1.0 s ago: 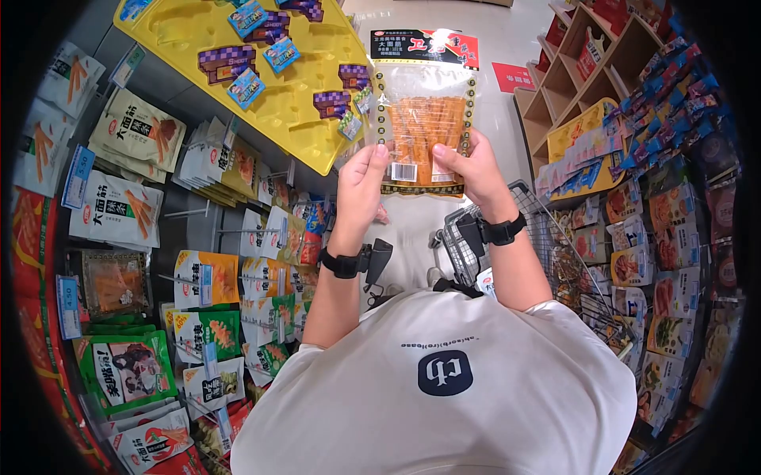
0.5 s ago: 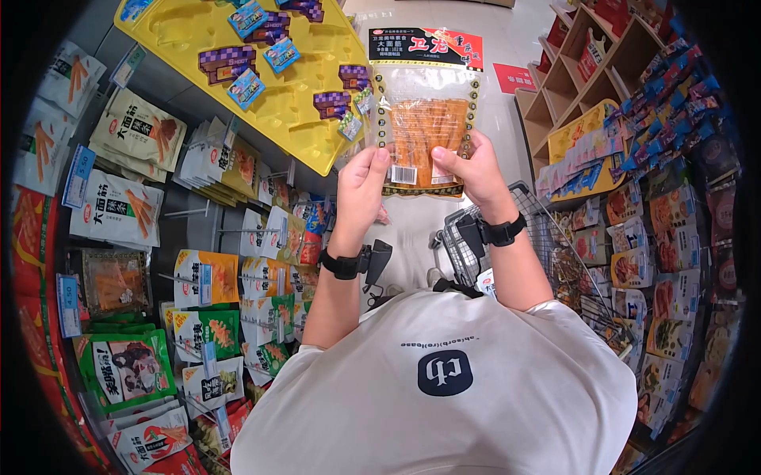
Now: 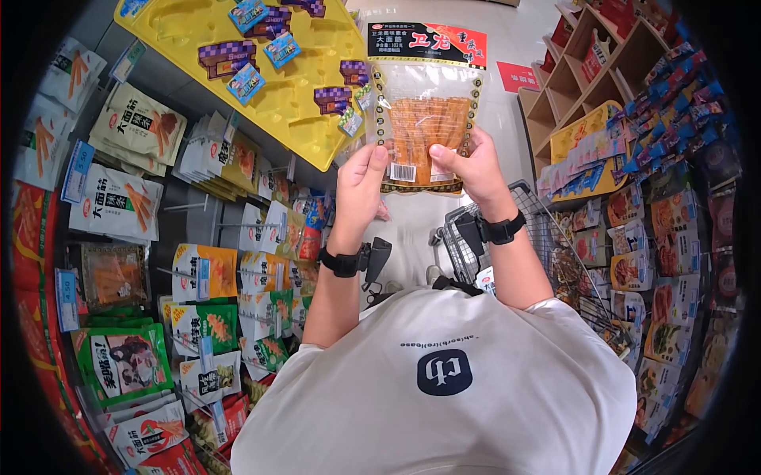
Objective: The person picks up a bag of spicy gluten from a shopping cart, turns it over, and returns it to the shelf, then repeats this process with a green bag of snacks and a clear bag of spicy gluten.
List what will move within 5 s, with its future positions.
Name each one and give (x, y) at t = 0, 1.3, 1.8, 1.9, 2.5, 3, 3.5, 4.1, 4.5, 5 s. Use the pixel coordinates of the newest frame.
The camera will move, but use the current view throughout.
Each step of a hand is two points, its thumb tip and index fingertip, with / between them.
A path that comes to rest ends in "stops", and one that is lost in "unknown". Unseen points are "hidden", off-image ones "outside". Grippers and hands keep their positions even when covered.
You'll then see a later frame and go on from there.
clear bag of spicy gluten with red and black header: (426, 109) (363, 125) (178, 225) (152, 239) (126, 346) (107, 317) (96, 315) (102, 308) (100, 324) (95, 318)
left hand: (381, 147)/(394, 147) (388, 178)/(365, 164) (256, 256)/(229, 251) (246, 269)/(215, 261) (102, 331)/(102, 324) (80, 315)/(79, 311) (72, 319)/(68, 314) (76, 315)/(72, 309) (69, 324)/(62, 316) (74, 319)/(66, 313)
right hand: (434, 150)/(433, 130) (393, 166)/(393, 160) (218, 271)/(201, 190) (185, 269)/(171, 212) (156, 324)/(144, 321) (77, 284)/(80, 285) (68, 276)/(71, 282) (69, 273)/(75, 277) (66, 277)/(63, 281) (69, 282)/(67, 284)

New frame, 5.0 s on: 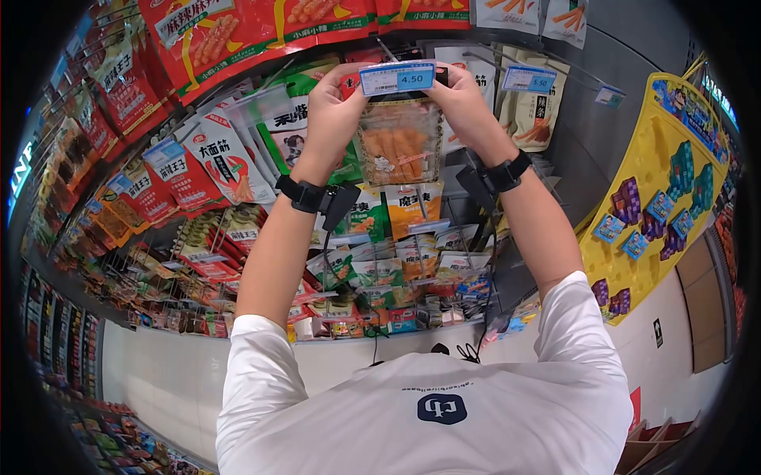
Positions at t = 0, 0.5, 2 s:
clear bag of spicy gluten with red and black header: (398, 128) (402, 134) (381, 116)
left hand: (372, 83)/(373, 68) (372, 86)/(382, 74) (329, 143)/(340, 132)
right hand: (417, 77)/(405, 69) (418, 73)/(405, 68) (456, 128)/(462, 112)

